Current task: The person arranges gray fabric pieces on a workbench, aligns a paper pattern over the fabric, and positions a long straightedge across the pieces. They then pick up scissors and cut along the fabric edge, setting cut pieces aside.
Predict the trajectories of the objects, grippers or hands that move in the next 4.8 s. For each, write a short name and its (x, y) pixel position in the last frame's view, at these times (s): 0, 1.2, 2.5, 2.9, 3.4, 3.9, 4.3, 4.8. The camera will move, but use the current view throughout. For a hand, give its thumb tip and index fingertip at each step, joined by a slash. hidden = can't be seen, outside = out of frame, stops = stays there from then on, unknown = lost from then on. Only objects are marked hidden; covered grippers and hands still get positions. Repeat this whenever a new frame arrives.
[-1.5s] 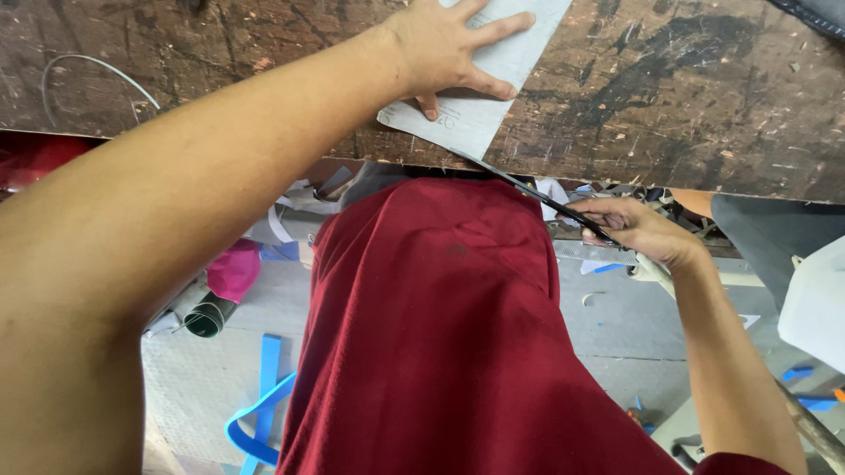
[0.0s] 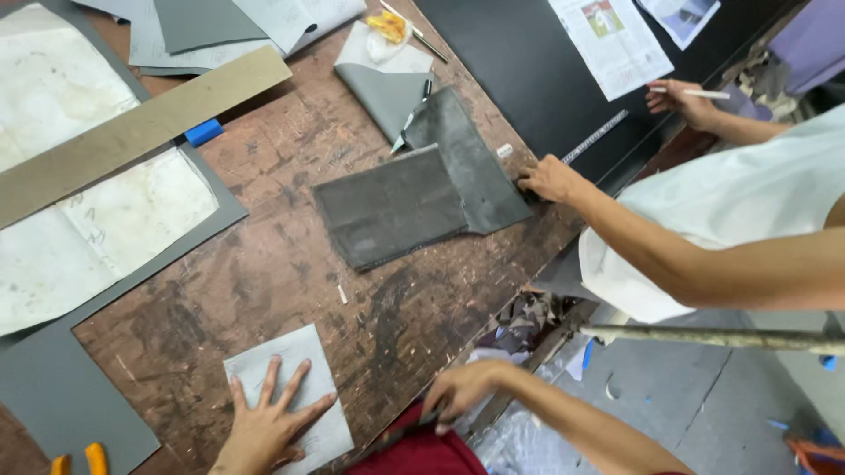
black-handled tailor's scissors: (403, 430) (373, 319) stops
left hand: (297, 469)/(334, 400) outside/(328, 449) (304, 442)/(304, 400) (300, 426)/(299, 370) (299, 447)/(287, 376) (294, 445)/(287, 365) (292, 449)/(281, 369) (292, 462)/(277, 379)
right hand: (444, 428)/(428, 423) (333, 440)/(304, 407) (324, 430)/(300, 403) (316, 418)/(295, 405) (321, 392)/(298, 368) (334, 377)/(296, 353) (324, 378)/(287, 357) (328, 378)/(288, 356)

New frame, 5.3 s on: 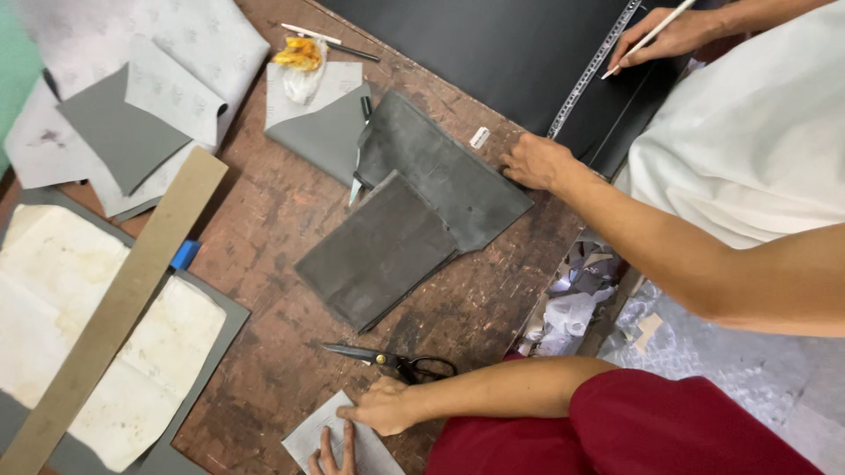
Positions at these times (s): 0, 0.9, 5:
left hand: (365, 453)/(349, 407) (351, 439)/(351, 412) (359, 461)/(349, 415)
right hand: (374, 422)/(337, 412) (380, 424)/(339, 414) (378, 402)/(371, 390)

